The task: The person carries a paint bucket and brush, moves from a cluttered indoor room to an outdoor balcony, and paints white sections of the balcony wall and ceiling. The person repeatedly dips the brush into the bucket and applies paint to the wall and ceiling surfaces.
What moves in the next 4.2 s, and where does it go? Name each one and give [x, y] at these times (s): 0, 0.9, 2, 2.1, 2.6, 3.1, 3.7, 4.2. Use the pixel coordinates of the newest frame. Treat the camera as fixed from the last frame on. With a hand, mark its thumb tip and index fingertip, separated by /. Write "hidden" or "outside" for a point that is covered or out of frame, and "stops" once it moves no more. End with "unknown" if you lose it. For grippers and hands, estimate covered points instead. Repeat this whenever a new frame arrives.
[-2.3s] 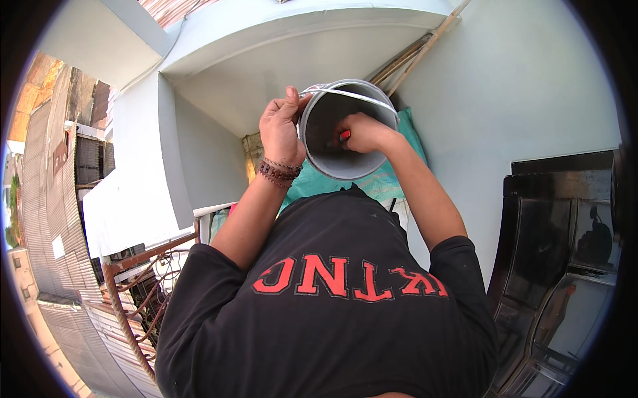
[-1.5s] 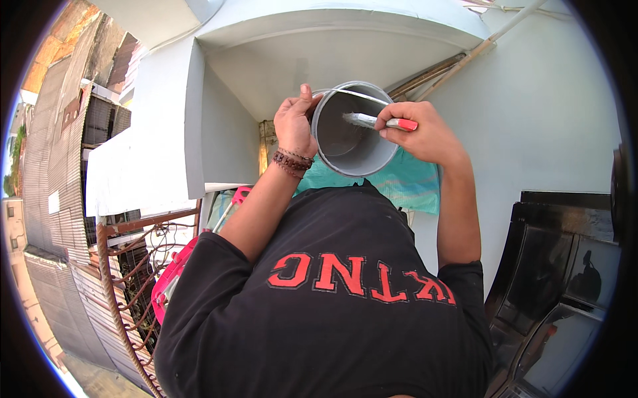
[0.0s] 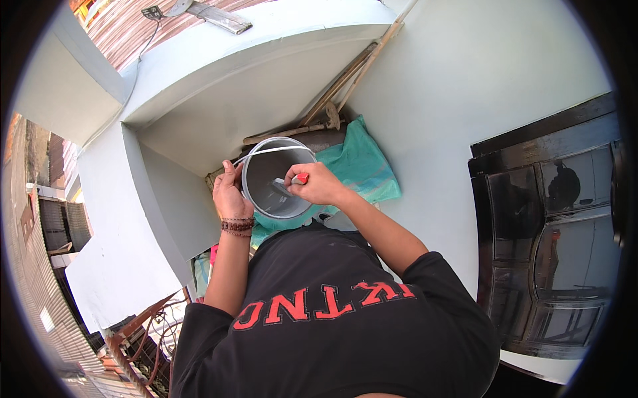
gray plastic paint bucket: [279, 177] [321, 159] [321, 222] [320, 223] [311, 234] [304, 233] [297, 250] [292, 254]
paintbrush with red-tipped handle: [288, 184] [396, 102] [355, 62] [363, 56] [346, 57] [282, 71] [308, 61] [343, 74]
left hand: [223, 160]/[233, 171] [280, 129]/[290, 137] [289, 209]/[291, 215] [289, 213]/[290, 218] [279, 224]/[280, 229] [271, 223]/[272, 229] [259, 243]/[263, 249] [254, 246]/[262, 251]
right hand: [296, 189]/[293, 187] [410, 118]/[406, 111] [346, 73]/[352, 70] [350, 63]/[355, 60] [332, 62]/[339, 59] [285, 91]/[290, 85] [300, 70]/[306, 66] [335, 68]/[337, 65]

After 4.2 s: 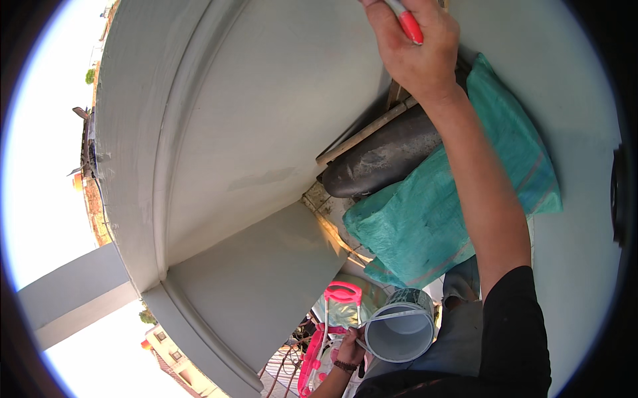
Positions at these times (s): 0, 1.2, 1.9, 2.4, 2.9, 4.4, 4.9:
gray plastic paint bucket: [400, 327] [417, 313] [423, 280] [427, 264] [408, 262] [410, 307] [403, 304]
paintbrush with red-tipped handle: [401, 14] [406, 175] [484, 161] [483, 185] [449, 248] outside [474, 29]
long dark wooden plank: [397, 93] [397, 93] [397, 93] [397, 93] [397, 93] [422, 11] [427, 11]
left hand: [350, 327]/[363, 326] [373, 307]/[373, 316] [375, 269]/[376, 277] [374, 257]/[377, 266] [353, 264]/[359, 274] [368, 311]/[372, 319] [363, 309]/[368, 316]
right hand: [364, 8]/outside [416, 181]/[411, 175] [504, 172]/[496, 163] [513, 192]/[504, 187] [473, 261]/[467, 253] outside outside

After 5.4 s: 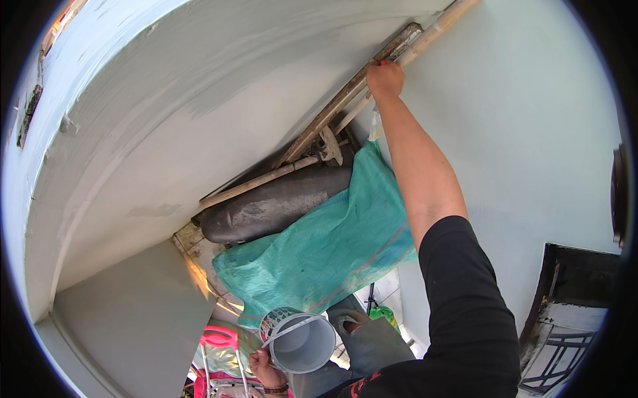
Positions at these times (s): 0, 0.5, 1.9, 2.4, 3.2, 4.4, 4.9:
gray plastic paint bucket: [298, 340] [291, 329] [252, 328] [258, 329] [280, 296] [309, 296] [310, 302]
paintbrush with red-tipped handle: [376, 114] [364, 216] [287, 304] [292, 316] [331, 296] [413, 32] [407, 50]
left hand: [259, 349]/[264, 354] [245, 337]/[253, 344] [228, 329]/[235, 334] [229, 332]/[236, 335] [234, 310]/[247, 318] [258, 303]/[265, 312] [260, 307]/[267, 316]
right hand: [373, 61]/[378, 69] [377, 177]/[371, 194] [282, 308]/[283, 299] [287, 319]/[291, 312] [359, 289]/[356, 285] [397, 35]/[405, 29] [395, 57]/[403, 48]

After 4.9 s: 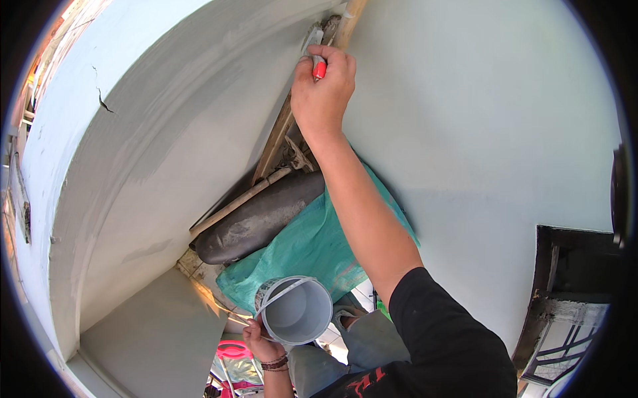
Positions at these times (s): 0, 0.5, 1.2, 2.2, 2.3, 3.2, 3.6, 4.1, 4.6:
gray plastic paint bucket: [294, 310] [298, 320] [314, 336] [316, 332] [316, 332] [315, 333] [314, 331] [311, 338] [295, 336]
paintbrush with red-tipped handle: [317, 52] [336, 208] [391, 45] [372, 27] [369, 29] [394, 12] [387, 18] outside [380, 44]
left hand: [248, 320]/[256, 327] [251, 324]/[256, 332] [272, 332]/[271, 342] [273, 331]/[273, 341] [273, 331]/[273, 341] [270, 335]/[272, 345] [265, 334]/[269, 343] [260, 339]/[265, 349] [234, 348]/[252, 342]
right hand: [305, 65]/[311, 53] [346, 219]/[348, 211] [391, 60]/[395, 52] [376, 39]/[379, 34] [371, 39]/[373, 34] [397, 23]/[398, 22] [383, 31]/[390, 30] [409, 5]/[418, 2] [384, 56]/[388, 50]

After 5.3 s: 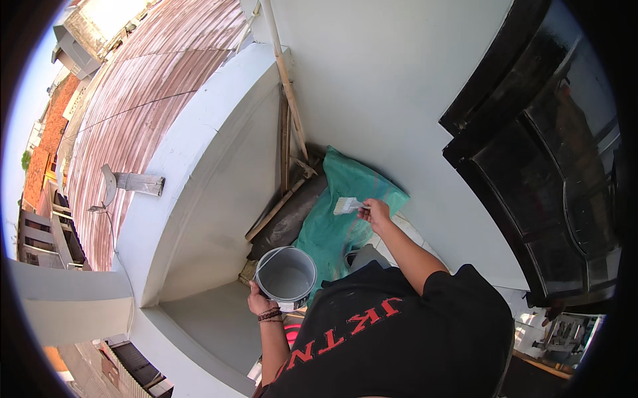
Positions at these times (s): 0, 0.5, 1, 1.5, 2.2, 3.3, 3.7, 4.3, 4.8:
gray plastic paint bucket: [286, 277] [291, 272] [282, 268] [280, 269] [289, 266] [272, 268] [277, 270] [284, 247] [300, 233]
paintbrush with red-tipped handle: [353, 206] [414, 273] [405, 259] [401, 261] [414, 270] [342, 239] [395, 125] hidden [381, 14]
left hand: [249, 279]/[259, 275] [253, 263]/[263, 263] [243, 265]/[254, 261] [243, 271]/[256, 266] [258, 262]/[264, 271] [229, 265]/[235, 275] [236, 270]/[243, 280] [246, 249]/[255, 253] [261, 233]/[271, 236]
right hand: [366, 201]/[364, 201] [422, 268]/[420, 268] [409, 251]/[407, 253] [402, 255]/[403, 257] [414, 268]/[417, 266] [364, 233]/[360, 227] [438, 109]/[417, 118] unknown

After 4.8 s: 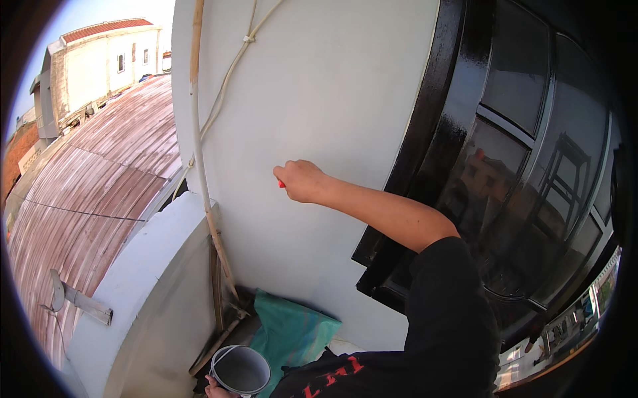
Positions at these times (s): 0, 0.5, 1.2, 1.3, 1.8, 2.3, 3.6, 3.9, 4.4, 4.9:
gray plastic paint bucket: [240, 371] [243, 391] outside outside outside outside outside outside outside outside
paintbrush with red-tipped handle: [282, 183] [298, 346] [322, 383] [326, 380] [351, 379] [412, 397] outside [417, 394] [403, 382] [411, 389]
left hand: [204, 372]/[214, 374] [202, 388]/[215, 388] outside outside outside outside outside outside outside outside
right hand: [288, 181]/[286, 179] [303, 339]/[304, 334] [325, 381]/[327, 376] [328, 378]/[329, 374] [352, 377]/[352, 375] [413, 395]/[414, 394] outside/[424, 396] [415, 394]/[417, 390] [398, 382]/[398, 378] [407, 390]/[408, 387]

